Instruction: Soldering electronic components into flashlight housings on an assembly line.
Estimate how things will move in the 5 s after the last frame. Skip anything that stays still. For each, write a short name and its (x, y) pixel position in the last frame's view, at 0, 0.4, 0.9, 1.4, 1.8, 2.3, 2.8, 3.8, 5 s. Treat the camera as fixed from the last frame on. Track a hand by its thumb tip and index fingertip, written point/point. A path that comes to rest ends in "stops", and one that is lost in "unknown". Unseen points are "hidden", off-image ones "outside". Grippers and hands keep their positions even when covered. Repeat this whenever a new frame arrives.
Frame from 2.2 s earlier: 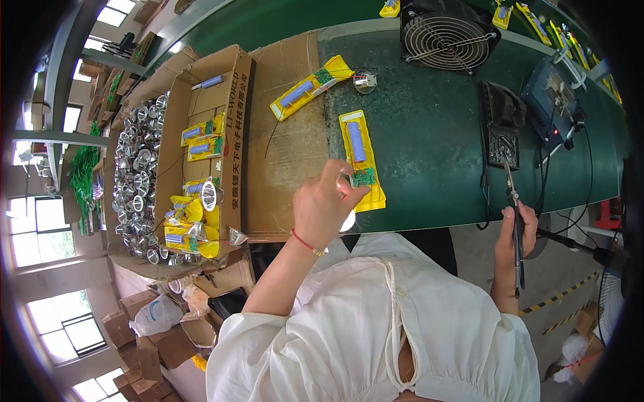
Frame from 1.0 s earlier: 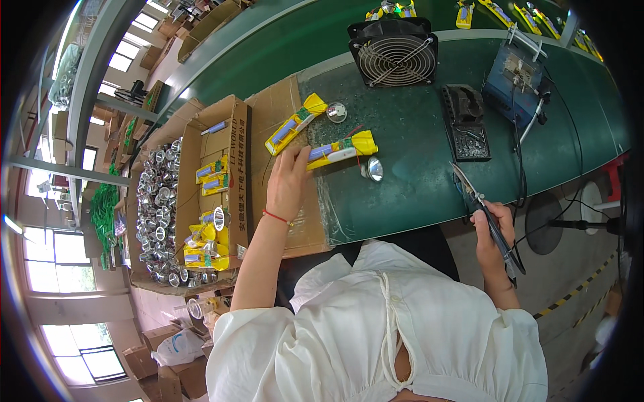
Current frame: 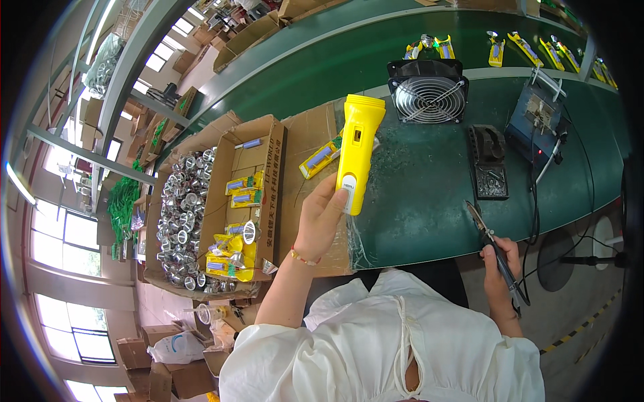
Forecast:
soldering iron with solder feeder: (496, 251) (489, 245) (479, 245) (475, 237) stops
yellow flashlight housing with battery: (357, 154) (360, 141) (314, 59) (329, 46) (362, 34) (379, 56) (376, 72) (373, 72) (372, 75)
left hand: (345, 190)/(348, 172) (345, 174)/(356, 160) (309, 73)/(305, 70) (325, 61)/(328, 57) (358, 66)/(363, 52) (373, 94)/(377, 75) (374, 106)/(374, 89) (368, 104)/(373, 90) (369, 103)/(373, 92)
right hand: (489, 246)/(494, 238) (480, 239)/(486, 230) (470, 244)/(481, 237) (468, 240)/(477, 233) (465, 234)/(475, 226) (464, 230)/(475, 222) (466, 232)/(477, 224) stops

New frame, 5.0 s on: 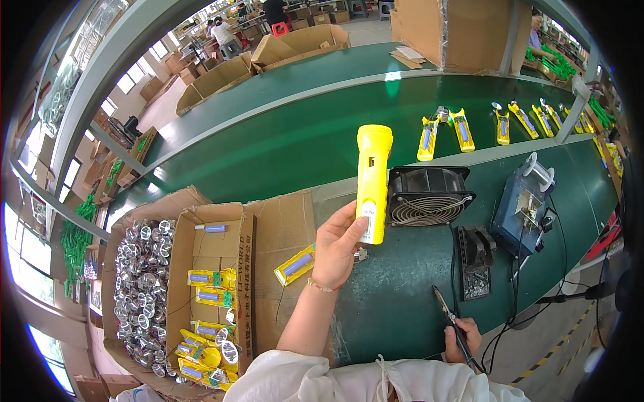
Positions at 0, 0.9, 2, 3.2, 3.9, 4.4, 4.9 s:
soldering iron with solder feeder: (457, 329) (454, 329) (460, 328) (439, 351) (429, 339) (429, 330) (402, 316)
yellow flashlight housing with battery: (372, 184) (370, 185) (311, 152) stops
yellow flashlight housing with battery: (300, 263) (300, 263) (300, 263) (359, 342) (355, 330) (361, 325) (357, 325)
left hand: (364, 217)/(366, 198) (358, 217)/(364, 199) (308, 184)/(296, 171) (366, 329)/(367, 324) (360, 323)/(360, 320) (360, 327)/(359, 324) (360, 329)/(360, 326)
right hand: (448, 329)/(457, 321) (447, 329)/(456, 322) (452, 328)/(460, 322) (430, 352)/(435, 342) (418, 338)/(423, 333) (423, 331)/(426, 319) (391, 319)/(398, 302)

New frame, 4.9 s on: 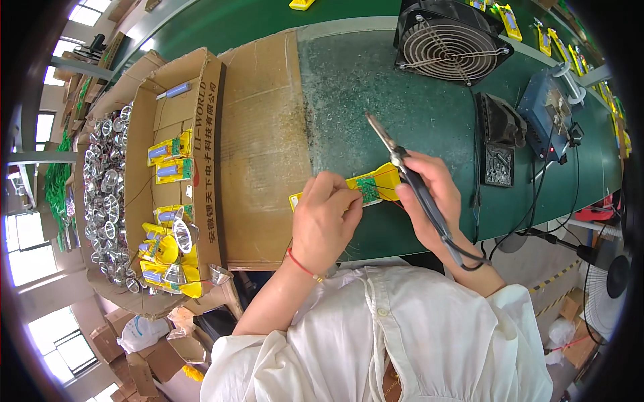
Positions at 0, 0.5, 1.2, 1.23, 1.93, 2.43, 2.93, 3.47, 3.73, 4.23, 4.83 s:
soldering iron with solder feeder: (415, 184) (440, 231) (437, 238) (436, 238) (450, 231) (442, 238) (443, 233) (445, 231) (445, 233) (457, 223) (472, 209)
yellow flashlight housing with battery: (352, 189) (346, 193) (346, 193) (346, 193) (346, 193) (346, 193) (346, 193) (346, 193) (346, 193) (346, 193) (270, 9)
left hand: (356, 199)/(356, 195) (351, 200)/(353, 195) (353, 198)/(355, 193) (353, 198)/(355, 193) (354, 206)/(354, 197) (328, 223)/(332, 208) (354, 202)/(353, 197) (353, 203)/(353, 200) (352, 203)/(353, 203) (348, 199)/(350, 196) (283, 32)/(262, 34)
right hand: (398, 188)/(410, 162) (429, 231)/(436, 219) (421, 237)/(429, 229) (420, 239)/(428, 230) (448, 234)/(453, 224) (442, 242)/(448, 231) (440, 229)/(443, 223) (435, 224)/(439, 218) (436, 227)/(441, 221) (455, 217)/(456, 212) (464, 205)/(468, 201)

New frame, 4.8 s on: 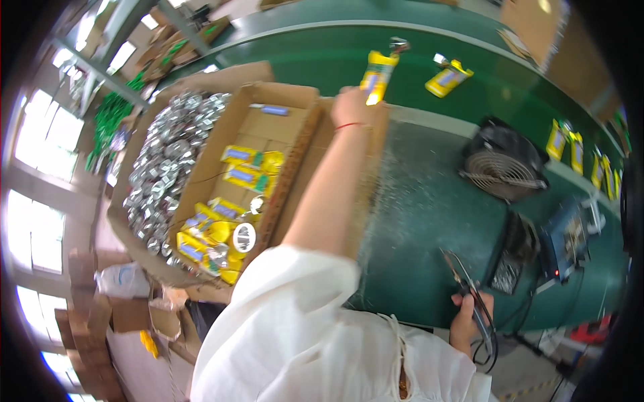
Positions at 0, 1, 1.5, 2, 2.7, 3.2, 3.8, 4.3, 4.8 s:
soldering iron with solder feeder: (473, 300) (474, 292) (494, 311) (488, 322) (468, 313) (449, 309) (444, 300) (460, 307) (464, 316)
yellow flashlight housing with battery: (377, 78) (400, 96) stops
yellow flashlight housing with battery: (252, 158) (268, 150) (390, 211) (394, 246) (396, 241) stops
yellow flashlight housing with battery: (250, 179) (267, 171) (391, 245) (401, 277) stops
left hand: (380, 103)/(363, 97) (256, 178)/(278, 139) (361, 238)/(406, 197) (361, 245)/(367, 237) (392, 251)/(396, 248) (397, 249)/(399, 245) (397, 249)/(397, 248) (398, 249)/(396, 247) (324, 232)/(326, 214)
right hand: (468, 295)/(472, 293) (473, 286)/(473, 284) (496, 305)/(497, 301) (488, 323)/(492, 315) (467, 313)/(472, 308) (438, 305)/(448, 299) (437, 294)/(443, 292) (458, 307)/(463, 301) (463, 314)/(467, 308)

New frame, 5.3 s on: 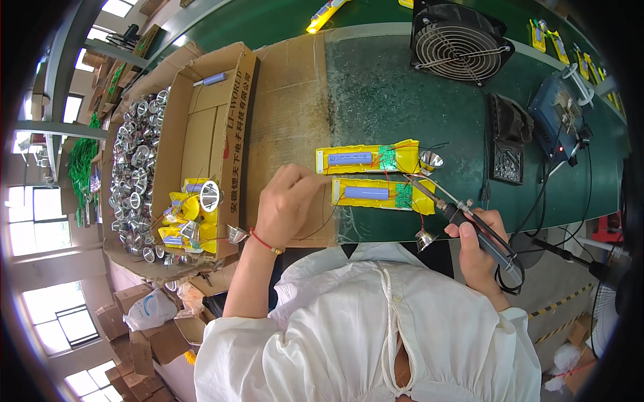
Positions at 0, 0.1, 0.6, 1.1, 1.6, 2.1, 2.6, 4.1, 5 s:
soldering iron with solder feeder: (465, 223) (466, 222) (459, 215) (461, 208) (460, 209) (461, 204) (485, 204) (479, 232) (460, 245)
yellow flashlight housing with battery: (367, 158) (367, 158) (372, 152) (376, 157) (376, 157) (376, 157) (378, 157) (394, 21) (394, 21)
left hand: (316, 187)/(323, 181) (314, 194)/(327, 185) (359, 153)/(359, 145) (377, 165)/(379, 160) (376, 171)/(379, 166) (376, 171)/(378, 167) (362, 165)/(375, 140) (386, 178)/(388, 171) (393, 198)/(390, 196)
right hand: (463, 223)/(467, 216) (465, 220)/(468, 214) (457, 211)/(462, 206) (456, 203)/(461, 198) (451, 199)/(455, 196) (455, 199)/(459, 197) (488, 200)/(489, 196) (479, 231)/(483, 225) (452, 242)/(459, 234)

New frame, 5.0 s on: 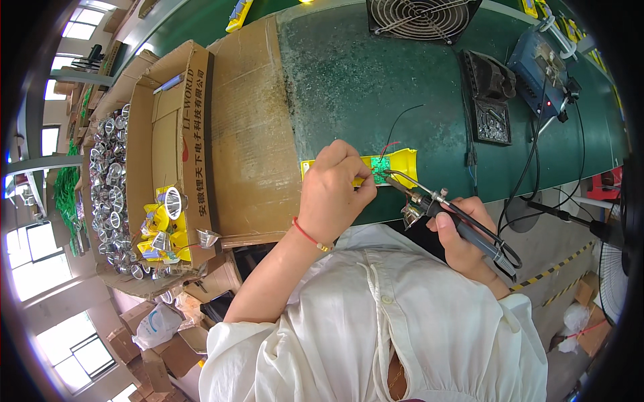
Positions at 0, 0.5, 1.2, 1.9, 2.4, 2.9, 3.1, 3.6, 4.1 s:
soldering iron with solder feeder: (449, 219) (475, 213) (508, 209) (457, 226) (457, 226) (454, 226) (454, 227) (480, 211) (482, 178)
yellow flashlight housing with battery: (362, 170) (362, 170) (362, 170) (362, 170) (362, 170) (362, 170) (362, 170) (366, 173) (338, 119)
left hand: (366, 176)/(363, 175) (366, 174)/(362, 173) (300, 168)/(296, 146) (360, 183)/(362, 176) (362, 184)/(366, 177) (363, 185)/(364, 182) (363, 186)/(364, 183) (360, 184)/(363, 181) (302, 148)/(303, 117)
right hand: (439, 216)/(446, 206) (471, 213)/(477, 204) (501, 205)/(512, 194) (444, 230)/(455, 218) (445, 224)/(455, 217) (443, 222)/(453, 215) (444, 223)/(452, 214) (480, 209)/(484, 201) (480, 176)/(483, 175)

